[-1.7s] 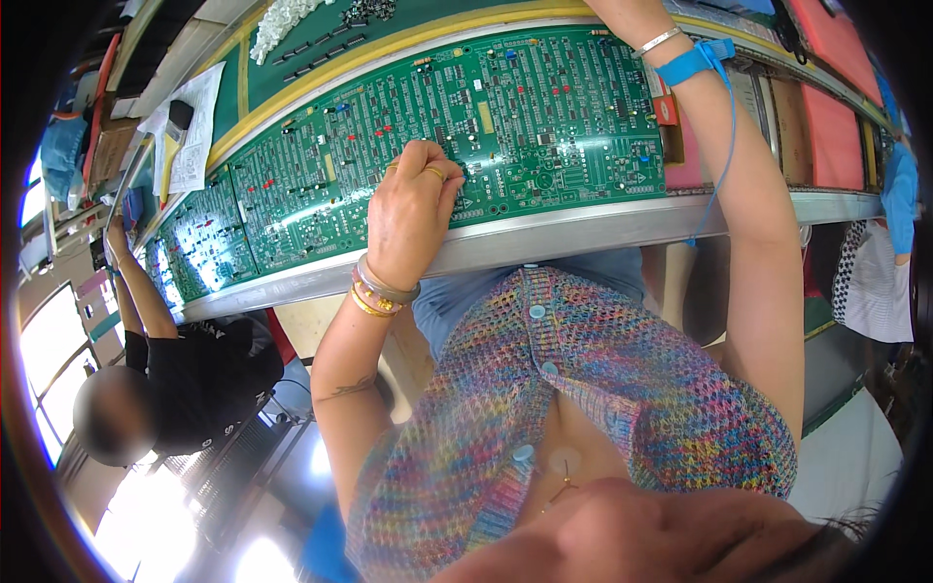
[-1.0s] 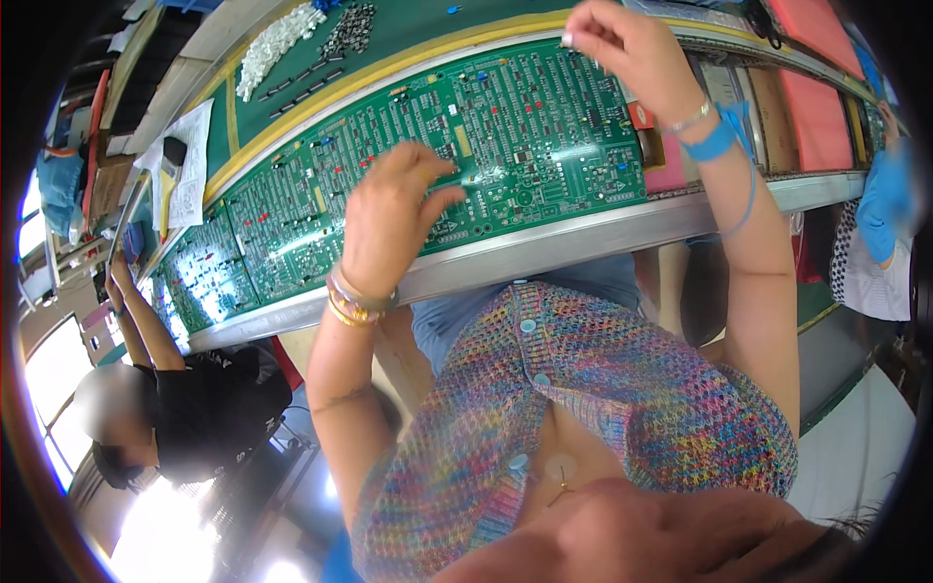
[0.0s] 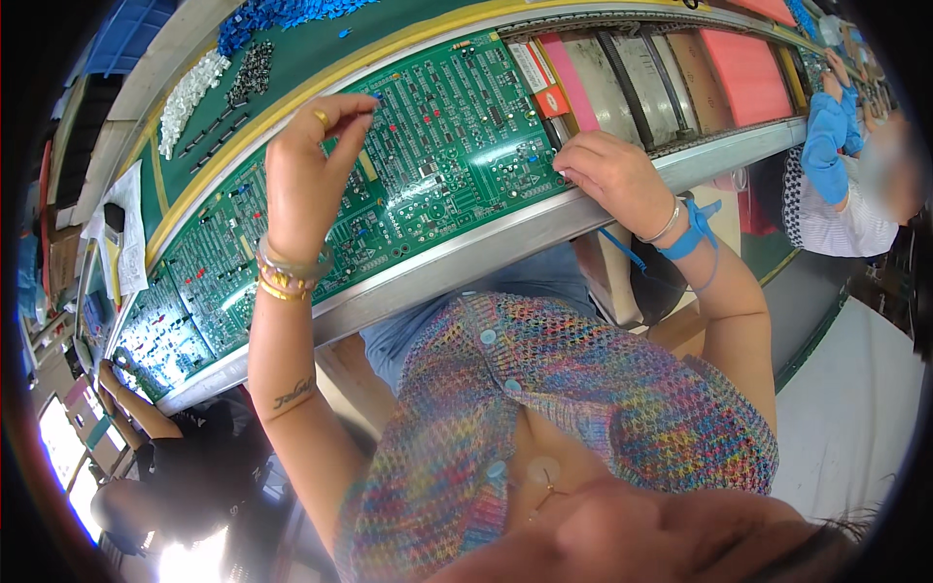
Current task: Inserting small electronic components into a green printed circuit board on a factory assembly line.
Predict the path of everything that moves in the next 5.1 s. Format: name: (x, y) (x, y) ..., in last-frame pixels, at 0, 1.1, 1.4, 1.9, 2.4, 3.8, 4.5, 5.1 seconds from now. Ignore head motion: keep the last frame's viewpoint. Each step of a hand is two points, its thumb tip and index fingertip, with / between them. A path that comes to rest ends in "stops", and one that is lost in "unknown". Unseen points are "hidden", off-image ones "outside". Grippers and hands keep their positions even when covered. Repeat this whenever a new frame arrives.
small blue component: (376, 99) (361, 267) (380, 245) (389, 240) hidden hidden hidden hidden
small white connector: hidden hidden hidden hidden hidden (367, 154) (381, 229) (393, 222)
left hand: (365, 118)/(368, 102) (366, 276)/(366, 266) (382, 260)/(383, 249) (388, 254)/(392, 242) (392, 197)/(386, 179) (364, 161)/(368, 136) (376, 244)/(377, 222) (201, 328)/(186, 329)
right hand: (570, 175)/(565, 166) outside outside outside (480, 39)/(474, 26) (572, 171)/(552, 156) (529, 219)/(508, 207) (389, 38)/(389, 31)

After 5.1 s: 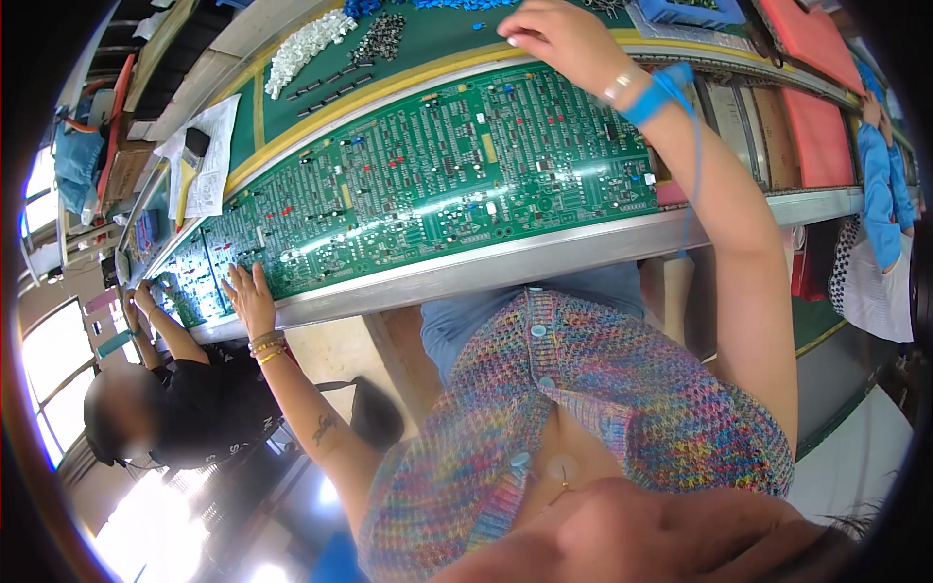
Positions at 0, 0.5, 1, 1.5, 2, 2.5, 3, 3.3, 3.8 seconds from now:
green circuit board: (571, 146) (726, 122) (772, 127) (772, 127) (772, 127) (772, 127) (772, 127) hidden hidden
green circuit board: (413, 175) (608, 137) (672, 133) stops
green circuit board: (292, 226) (439, 170) (533, 151) stops
green circuit board: (216, 265) (312, 209) (385, 183) stops
small blue component: hidden hidden (578, 121) (629, 169) (614, 168) (604, 160) (597, 179) stops
small blue component: hidden hidden hidden hidden outside (482, 77) (430, 208) (438, 211) hidden
left hand: (259, 269)/(243, 266) (362, 255)/(325, 231) (425, 16)/(416, 17) (409, 4)/(407, 5) outside (477, 83)/(478, 73) (431, 211)/(430, 201) (436, 217)/(432, 211) (453, 210)/(445, 202)
right hand: (517, 42)/(517, 36) (488, 26)/(486, 18) (589, 129)/(589, 119) (629, 183)/(630, 174) (613, 186)/(613, 177) (613, 183)/(608, 177) (624, 9)/(624, 12) (619, 10)/(623, 13) (596, 111)/(603, 105)

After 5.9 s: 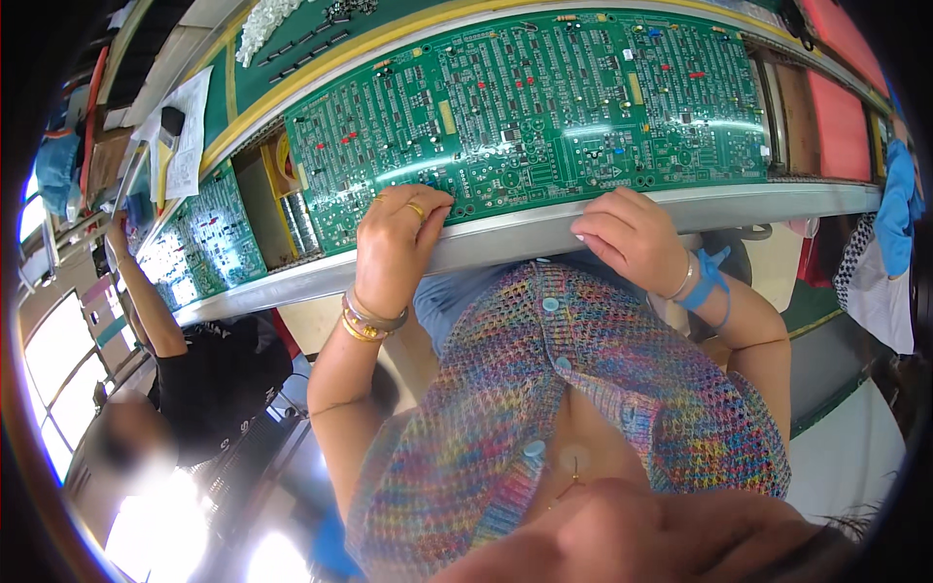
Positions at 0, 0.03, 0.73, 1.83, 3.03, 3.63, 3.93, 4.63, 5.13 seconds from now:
small white connector: hidden hidden hidden hidden (440, 132) (440, 175) (438, 175) (453, 187) (456, 188)
left hand: (445, 211)/(448, 201) (445, 210)/(448, 201) (450, 216)/(461, 191) outside (431, 144)/(436, 124) (435, 188)/(438, 172) (431, 187)/(437, 171) (449, 200)/(453, 184) (357, 90)/(353, 87)
right hand: (587, 238)/(583, 228) (587, 238)/(584, 228) (562, 64)/(558, 46) outside (654, 164)/(653, 152) (646, 196)/(635, 177) (635, 199)/(624, 181) (630, 200)/(619, 183) outside

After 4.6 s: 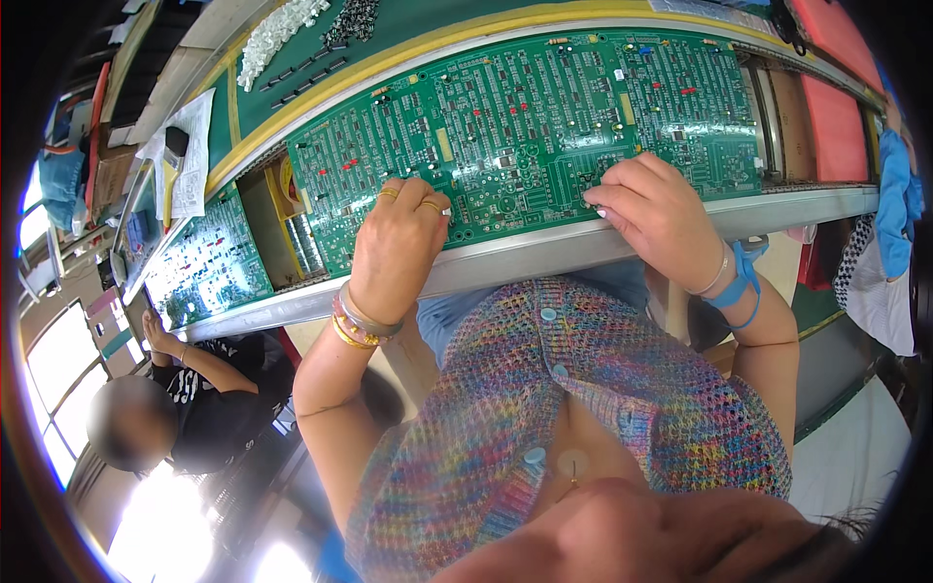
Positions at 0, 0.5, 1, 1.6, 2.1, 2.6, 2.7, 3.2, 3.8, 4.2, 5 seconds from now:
small white connector: hidden hidden hidden (310, 18) (387, 98) (403, 121) (397, 128) (423, 118) (433, 116) (442, 110) (442, 110)
small white connector: hidden hidden hidden hidden hidden hidden hidden hidden hidden (322, 16) (316, 170)
small black capacitor: hidden hidden outside (409, 44) (463, 85) hidden hidden hidden hidden hidden hidden
small black capacitor: hidden hidden hidden hidden hidden hidden hidden hidden (385, 1) (405, 47) (325, 143)
left hand: (442, 222)/(446, 207) (351, 119)/(348, 115) (320, 23)/(318, 18) (320, 22)/(316, 21) (398, 106)/(403, 97) (409, 131)/(406, 117) (407, 137)/(407, 121) (432, 130)/(431, 113) (443, 128)/(441, 111) (333, 18)/(325, 17) (315, 176)/(318, 163)
right hand: (614, 216)/(602, 200) (470, 17)/(466, 17) outside (421, 44)/(420, 40) (472, 90)/(474, 84) (446, 67)/(446, 58) (418, 20)/(419, 13) outside outside (414, 45)/(409, 43) (330, 139)/(333, 134)

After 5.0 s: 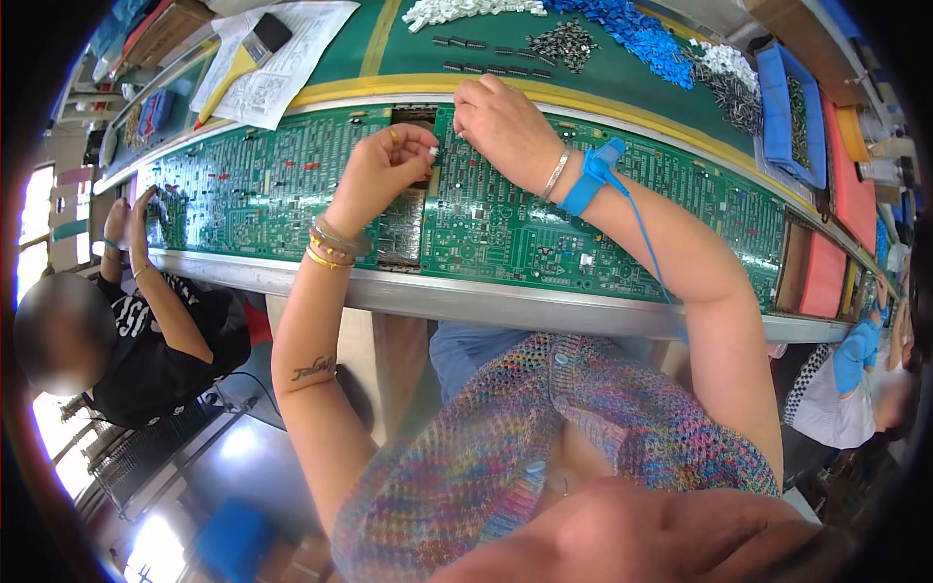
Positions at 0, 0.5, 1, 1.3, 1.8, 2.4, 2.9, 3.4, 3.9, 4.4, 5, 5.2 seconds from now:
small white connector: (433, 152) (451, 152) (452, 158) (437, 151) (436, 151) hidden hidden hidden hidden hidden hidden hidden
small blue component: hidden hidden hidden hidden (583, 84) (664, 196) (679, 194) (640, 158) (628, 152) (640, 158) stops
small blue component: hidden hidden hidden hidden hidden hidden (608, 39) (520, 142) (500, 157) (481, 136) (461, 125) (461, 123)
left hand: (431, 158)/(436, 145) (446, 162)/(450, 148) (447, 169)/(450, 155) (435, 159)/(432, 148) (434, 157)/(433, 148) (581, 51)/(580, 42) (604, 47)/(601, 37) (515, 149)/(516, 133) (492, 162)/(494, 147) (475, 139)/(478, 130) (456, 129)/(453, 121) (460, 128)/(457, 120)
right hand: (467, 131)/(470, 128) (469, 130)/(471, 127) (567, 15)/(570, 6) outside (591, 87)/(602, 77) (671, 203)/(674, 193) (682, 202)/(685, 194) (642, 164)/(648, 161) (630, 155)/(638, 153) (622, 299)/(624, 274) (601, 332)/(614, 280) (600, 332)/(613, 280)

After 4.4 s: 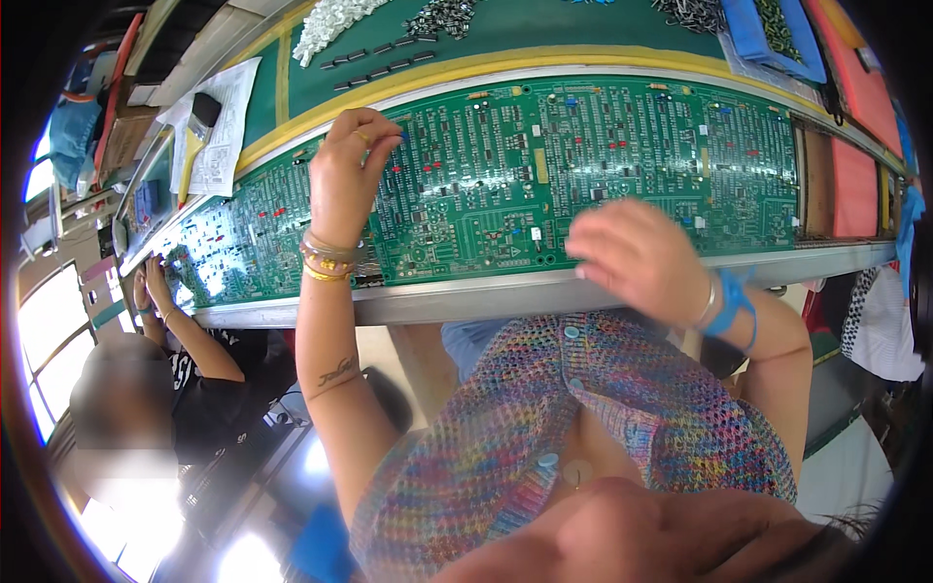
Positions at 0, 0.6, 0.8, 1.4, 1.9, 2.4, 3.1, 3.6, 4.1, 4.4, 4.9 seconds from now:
small blue component: (399, 136) (381, 131) (380, 129) (380, 128) hidden hidden hidden hidden hidden hidden hidden
black IC chip: hidden hidden hidden hidden (395, 76) (482, 62) (660, 157) (660, 158) (660, 160) (661, 159) hidden
left hand: (395, 141)/(394, 131) (377, 137)/(372, 130) (381, 135)/(375, 128) (382, 136)/(375, 129) (398, 90)/(392, 80) (481, 73)/(485, 63) (634, 158)/(655, 158) (634, 159)/(654, 160) (633, 159)/(657, 158) (635, 157)/(656, 155) (514, 63)/(523, 53)
right hand: (590, 267)/(580, 241) (588, 302)/(587, 244) (588, 302)/(586, 244) unknown

